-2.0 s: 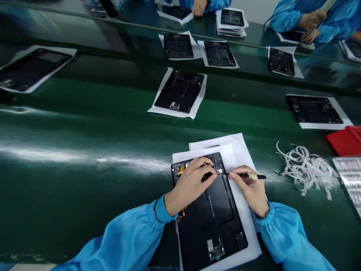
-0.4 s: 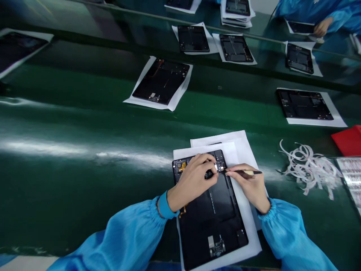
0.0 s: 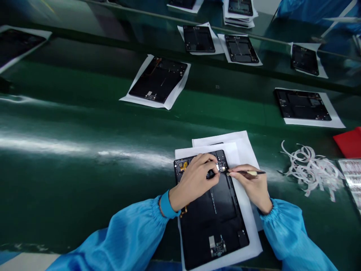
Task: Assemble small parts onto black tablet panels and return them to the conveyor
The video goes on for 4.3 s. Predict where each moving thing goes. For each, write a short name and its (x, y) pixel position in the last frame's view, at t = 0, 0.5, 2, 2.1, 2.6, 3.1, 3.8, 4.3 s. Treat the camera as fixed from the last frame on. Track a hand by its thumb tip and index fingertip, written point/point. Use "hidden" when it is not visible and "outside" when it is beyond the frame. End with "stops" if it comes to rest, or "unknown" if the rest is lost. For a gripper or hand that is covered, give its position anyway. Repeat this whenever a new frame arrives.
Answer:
black tweezers with cream tape grip: (248, 173) (249, 171) (260, 168) (263, 171) (225, 222) outside (254, 217) (329, 191)
white backing strip: hidden hidden hidden hidden hidden (213, 237) (229, 221) (315, 176)
left hand: (215, 174)/(217, 177) (216, 173)/(217, 176) (208, 178)/(208, 168) (208, 179)/(207, 169) (210, 215)/(209, 220) (212, 260)/(209, 250) outside outside
right hand: (230, 173)/(232, 172) (230, 172)/(233, 171) (266, 162)/(252, 165) (271, 166)/(254, 164) (220, 216)/(210, 205) (221, 256)/(210, 240) (248, 216)/(239, 213) (325, 187)/(317, 183)

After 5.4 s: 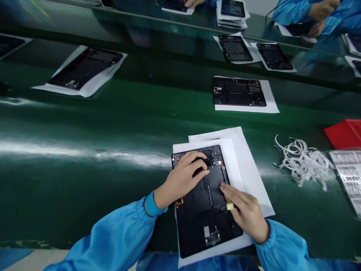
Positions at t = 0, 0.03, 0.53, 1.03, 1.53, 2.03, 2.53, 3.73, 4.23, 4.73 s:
black tweezers with cream tape grip: (230, 206) (230, 206) (232, 232) (220, 191) (244, 190) (263, 114) (243, 96) hidden (265, 136) (241, 138)
black tablet panel on white sheet: (206, 199) (206, 199) (206, 199) (206, 199) (211, 198) (199, 190) (163, 154) (145, 66) stops
black tablet panel on white sheet: (239, 92) (239, 92) (239, 92) (239, 92) (239, 92) (239, 92) (212, 84) hidden (223, 207) (211, 207)
left hand: (206, 170)/(205, 172) (206, 170)/(205, 172) (206, 171)/(206, 169) (179, 180)/(177, 178) (185, 213)/(184, 195) (175, 202)/(176, 183) (125, 159)/(134, 148) (182, 99)/(193, 99) (177, 196)/(189, 173) unknown
right hand: (235, 201)/(219, 188) (235, 201)/(219, 188) (234, 212)/(216, 197) (229, 183)/(210, 172) (237, 191)/(238, 186) (258, 115)/(258, 117) (242, 99)/(246, 98) unknown

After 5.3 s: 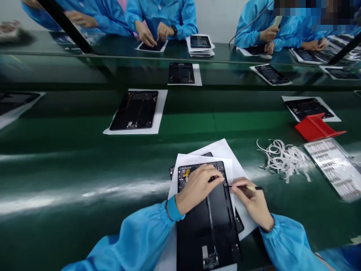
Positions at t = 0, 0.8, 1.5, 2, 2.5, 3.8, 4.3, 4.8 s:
black tweezers with cream tape grip: (247, 187) (244, 179) (242, 182) (242, 183) (243, 181) (245, 182) (246, 182) (258, 186)
left hand: (223, 179)/(224, 181) (214, 183)/(214, 187) (213, 183)/(214, 187) (213, 183)/(214, 188) (214, 183)/(214, 187) (214, 182)/(213, 187) (215, 181)/(214, 187) (209, 186)/(207, 184)
right hand: (233, 188)/(233, 188) (230, 180)/(230, 182) (228, 182)/(228, 185) (228, 183)/(227, 186) (229, 180)/(230, 183) (232, 183)/(231, 184) (232, 183)/(233, 184) (255, 180)/(243, 185)

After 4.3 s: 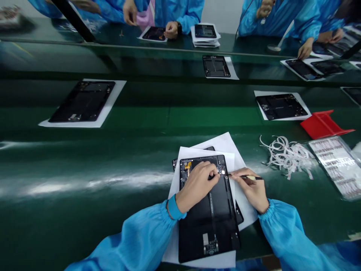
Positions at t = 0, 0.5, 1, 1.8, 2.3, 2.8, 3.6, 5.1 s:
black tweezers with cream tape grip: (247, 177) (260, 180) outside outside (255, 200) (305, 171) (231, 214) (238, 188)
white backing strip: hidden hidden (206, 251) (217, 236) (232, 213) (291, 161) hidden hidden
left hand: (216, 175)/(215, 180) (210, 179)/(208, 177) outside (212, 260)/(224, 266) unknown
right hand: (234, 177)/(234, 178) (258, 175)/(245, 179) (214, 263)/(200, 250) outside/(218, 249) (249, 199)/(243, 195) (302, 167)/(303, 166) (235, 209)/(222, 193) (237, 184)/(232, 175)

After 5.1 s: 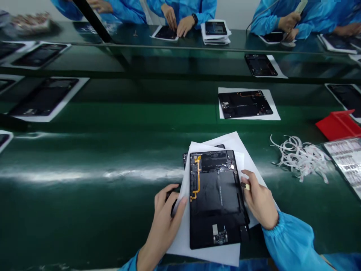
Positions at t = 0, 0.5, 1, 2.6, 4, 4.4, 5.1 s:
black tweezers with cream tape grip: (246, 186) (254, 181) (250, 168) (249, 163) (245, 171) (256, 170) (252, 168)
black tablet panel on white sheet: (217, 199) (223, 199) (206, 178) (109, 96) stops
black tablet panel on white sheet: (245, 104) (245, 104) (245, 104) (220, 104) (222, 200) stops
left hand: (183, 201)/(185, 201) (181, 200)/(183, 209) (175, 186)/(166, 175) (195, 108)/(190, 105) outside (226, 167)/(226, 161) (221, 170)/(221, 174)
right hand: (245, 182)/(240, 173) (249, 180)/(248, 167) (242, 166)/(240, 154) (245, 160)/(239, 159) (232, 174)/(232, 168) (258, 163)/(247, 169) (237, 167)/(240, 169)

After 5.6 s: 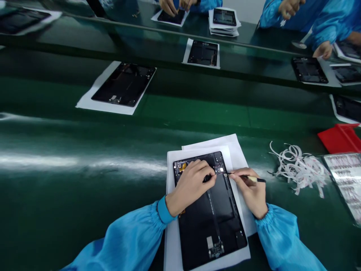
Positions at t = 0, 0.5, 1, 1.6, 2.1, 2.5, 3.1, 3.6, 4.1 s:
black tweezers with cream tape grip: (248, 178) (245, 174) (244, 174) (248, 174) (248, 174) (256, 175) (211, 193) outside outside
left hand: (214, 175)/(213, 179) (212, 175)/(212, 180) (213, 175)/(212, 179) (213, 174)/(212, 179) (216, 173)/(214, 175) (202, 197)/(201, 183) (174, 233)/(181, 219) outside outside
right hand: (232, 175)/(234, 177) (229, 174)/(232, 175) (228, 175)/(230, 176) (232, 174)/(235, 174) (232, 174)/(235, 173) (243, 176)/(233, 176) (213, 200)/(208, 200) outside outside

